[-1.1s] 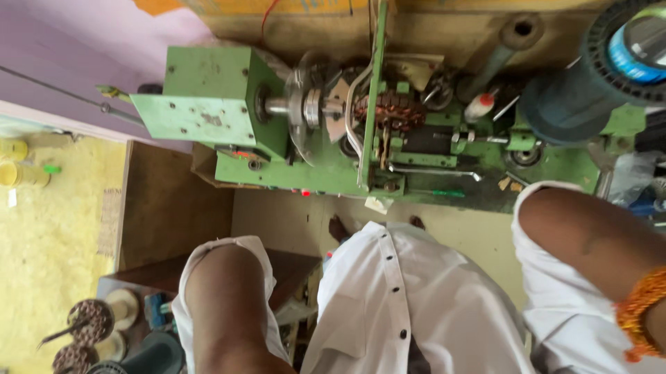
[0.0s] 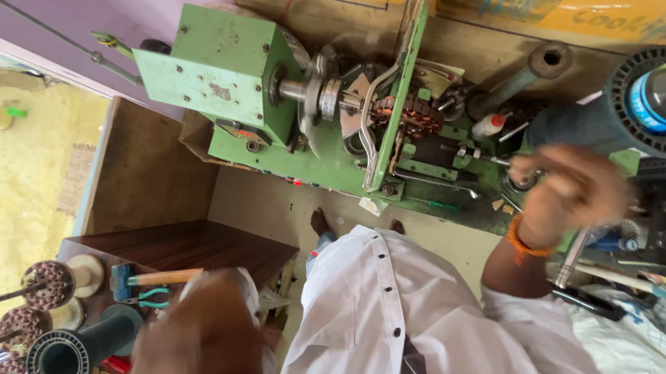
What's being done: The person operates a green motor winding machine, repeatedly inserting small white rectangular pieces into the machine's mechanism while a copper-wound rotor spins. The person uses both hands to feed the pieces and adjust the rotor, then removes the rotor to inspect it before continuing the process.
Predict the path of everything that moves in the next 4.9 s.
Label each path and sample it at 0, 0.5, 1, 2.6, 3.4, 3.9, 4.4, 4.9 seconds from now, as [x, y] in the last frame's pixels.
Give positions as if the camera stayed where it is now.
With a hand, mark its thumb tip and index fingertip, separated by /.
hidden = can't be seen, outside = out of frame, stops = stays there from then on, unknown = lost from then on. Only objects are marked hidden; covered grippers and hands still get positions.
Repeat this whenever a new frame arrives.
copper-wound rotor: [408, 115] [408, 115] [408, 115] [408, 115] [409, 113] [410, 114] [410, 111] [417, 99]
left hand: [187, 341]/[161, 360] [295, 239]/[297, 228] [306, 234]/[306, 226] [293, 213]/[295, 203] [355, 190]/[363, 159] [355, 191]/[365, 178] [362, 181]/[370, 166] [374, 155]/[376, 152]
right hand: [551, 168]/[544, 146] [464, 85]/[448, 80] [426, 79]/[423, 85] unknown

